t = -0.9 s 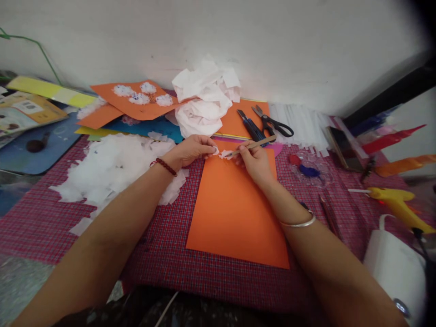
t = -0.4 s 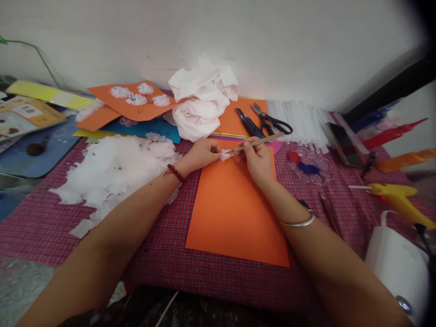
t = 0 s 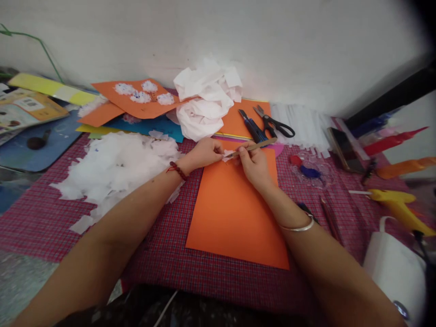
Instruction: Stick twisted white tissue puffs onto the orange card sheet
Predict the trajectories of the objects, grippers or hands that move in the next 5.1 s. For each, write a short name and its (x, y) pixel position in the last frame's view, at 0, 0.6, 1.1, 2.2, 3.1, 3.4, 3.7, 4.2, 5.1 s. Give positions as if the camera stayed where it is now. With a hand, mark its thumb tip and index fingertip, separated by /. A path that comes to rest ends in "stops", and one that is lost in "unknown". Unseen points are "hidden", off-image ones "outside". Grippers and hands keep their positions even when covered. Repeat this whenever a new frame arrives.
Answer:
thin wooden stick tool: (252, 148) (231, 162) (259, 145) (257, 147) (255, 146) (260, 146) (255, 148) stops
small white tissue square: hidden hidden hidden (196, 144) (219, 162) (224, 160) (224, 161) (213, 168) (224, 160)
left hand: (224, 157)/(221, 160) (219, 152)/(222, 151) (200, 96)/(207, 113) (195, 144)/(197, 142) (220, 162)/(223, 162) (221, 160)/(222, 158) (220, 161)/(221, 158) (214, 168)/(211, 166) (225, 156)/(223, 158)
right hand: (239, 146)/(238, 152) (226, 163)/(223, 164) (251, 138)/(249, 147) (248, 140)/(247, 148) (240, 143)/(241, 150) (245, 142)/(244, 150) (241, 145)/(241, 153) (239, 145)/(240, 153) (238, 147)/(237, 155)

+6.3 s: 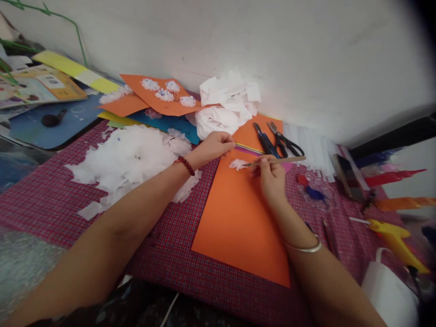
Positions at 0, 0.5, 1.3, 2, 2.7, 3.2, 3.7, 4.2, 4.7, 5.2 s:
thin wooden stick tool: (275, 162) (267, 163) (271, 161) (270, 161) (267, 159) (268, 160) (267, 159) (274, 162) (253, 170) (280, 163)
small white tissue square: hidden hidden (204, 154) (231, 154) (230, 160) (232, 163) (233, 170) (238, 168) stops
left hand: (234, 146)/(233, 149) (217, 145)/(217, 145) (201, 150)/(197, 154) (231, 158)/(228, 154) (231, 160)/(231, 160) (230, 162)/(230, 158) (232, 170)/(231, 168) (231, 165)/(232, 166) (234, 161)/(231, 164) (230, 158)/(232, 160)
right hand: (262, 157)/(257, 164) (260, 154)/(257, 162) (263, 155)/(259, 162) (258, 154)/(256, 163) (252, 153)/(253, 160) (254, 154)/(254, 163) (254, 153)/(253, 161) (261, 153)/(258, 163) (243, 168)/(237, 168) (267, 157)/(260, 163)

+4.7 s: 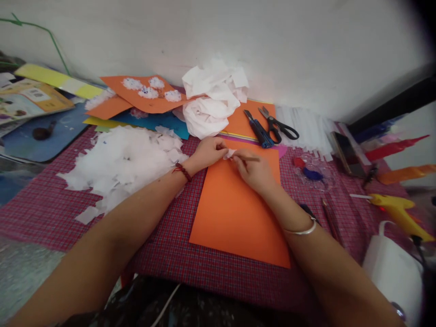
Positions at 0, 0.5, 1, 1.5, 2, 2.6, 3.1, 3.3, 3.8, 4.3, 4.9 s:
thin wooden stick tool: (245, 158) (271, 147) (263, 147) (263, 148) (264, 147) (260, 148) (258, 151) (258, 149) (260, 149) (240, 161) (266, 147)
small white tissue square: hidden hidden hidden (185, 161) (190, 149) (222, 141) (225, 144) (224, 161) (229, 160) (229, 154) (229, 156)
left hand: (227, 152)/(224, 155) (222, 149)/(223, 150) (210, 124)/(210, 127) (179, 161)/(184, 162) (190, 147)/(191, 148) (225, 140)/(222, 142) (223, 147)/(220, 144) (226, 161)/(226, 162) (231, 155)/(228, 157) (226, 150)/(225, 154) (222, 144)/(224, 145)
right hand: (235, 157)/(230, 159) (257, 143)/(251, 150) (253, 140)/(252, 149) (253, 140)/(251, 150) (252, 140)/(251, 150) (243, 147)/(244, 155) (242, 146)/(242, 153) (243, 145)/(243, 152) (248, 145)/(247, 154) (234, 160)/(229, 161) (258, 139)/(255, 149)

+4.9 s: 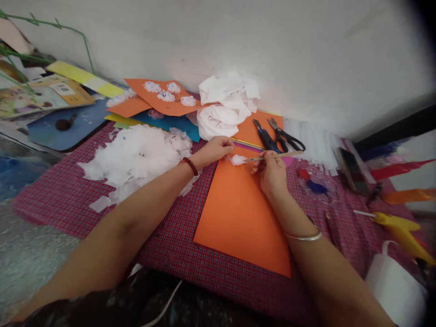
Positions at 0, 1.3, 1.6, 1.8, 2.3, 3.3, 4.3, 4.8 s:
thin wooden stick tool: (274, 156) (269, 158) (272, 156) (270, 158) (265, 158) (262, 161) (271, 156) (272, 157)
small white tissue square: hidden (197, 150) (238, 145) (241, 149) (232, 154) (238, 162) (235, 162) hidden
left hand: (231, 149)/(233, 150) (194, 154)/(190, 152) (230, 148)/(222, 149) (237, 153)/(237, 149) (226, 154)/(226, 152) (233, 162)/(232, 164) (224, 140)/(226, 140) (182, 159)/(189, 161)
right hand: (267, 148)/(263, 157) (259, 150)/(256, 159) (265, 148)/(260, 157) (258, 151)/(256, 159) (252, 152)/(251, 160) (249, 157)/(246, 164) (260, 150)/(259, 158) (261, 150)/(260, 159)

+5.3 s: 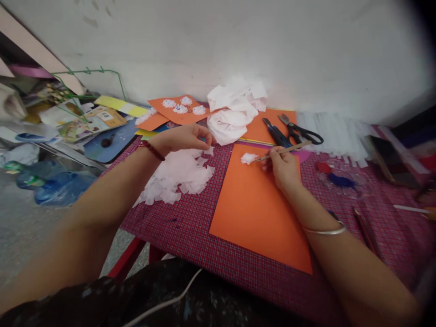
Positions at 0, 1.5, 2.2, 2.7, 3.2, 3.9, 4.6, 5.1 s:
thin wooden stick tool: (282, 152) (273, 156) (286, 151) (282, 151) (281, 152) (286, 150) (282, 150) (280, 149)
small white tissue square: (209, 151) (248, 162) (246, 158) (246, 158) hidden hidden hidden hidden
small white tissue square: hidden hidden hidden hidden (203, 161) (220, 149) (213, 145) (244, 142)
left hand: (206, 147)/(204, 144) (245, 158)/(245, 160) (242, 151)/(242, 154) (224, 139)/(226, 139) (199, 161)/(201, 161) (217, 154)/(222, 152) (212, 149)/(207, 148) (244, 142)/(243, 141)
right hand: (268, 145)/(269, 154) (261, 151)/(259, 160) (272, 147)/(267, 155) (272, 144)/(270, 153) (269, 143)/(269, 154) (276, 142)/(273, 152) (275, 142)/(273, 152) (266, 144)/(267, 153)

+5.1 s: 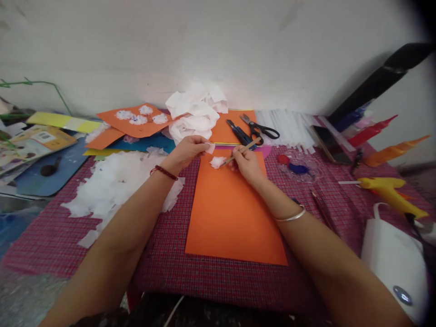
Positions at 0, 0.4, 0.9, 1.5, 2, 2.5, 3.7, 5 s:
small white tissue square: (211, 148) (205, 150) (215, 168) (212, 168) (222, 164) (221, 164) (218, 162) hidden
left hand: (210, 148)/(208, 147) (205, 151)/(204, 151) (216, 167)/(215, 171) (213, 167)/(213, 171) (225, 162)/(220, 163) (224, 161)/(218, 165) (217, 155)/(216, 156) (180, 184)/(183, 179)
right hand: (230, 147)/(233, 156) (227, 146)/(230, 155) (234, 142)/(235, 153) (233, 144)/(235, 152) (242, 140)/(241, 151) (241, 142)/(240, 153) (234, 146)/(235, 156) (242, 143)/(242, 154)

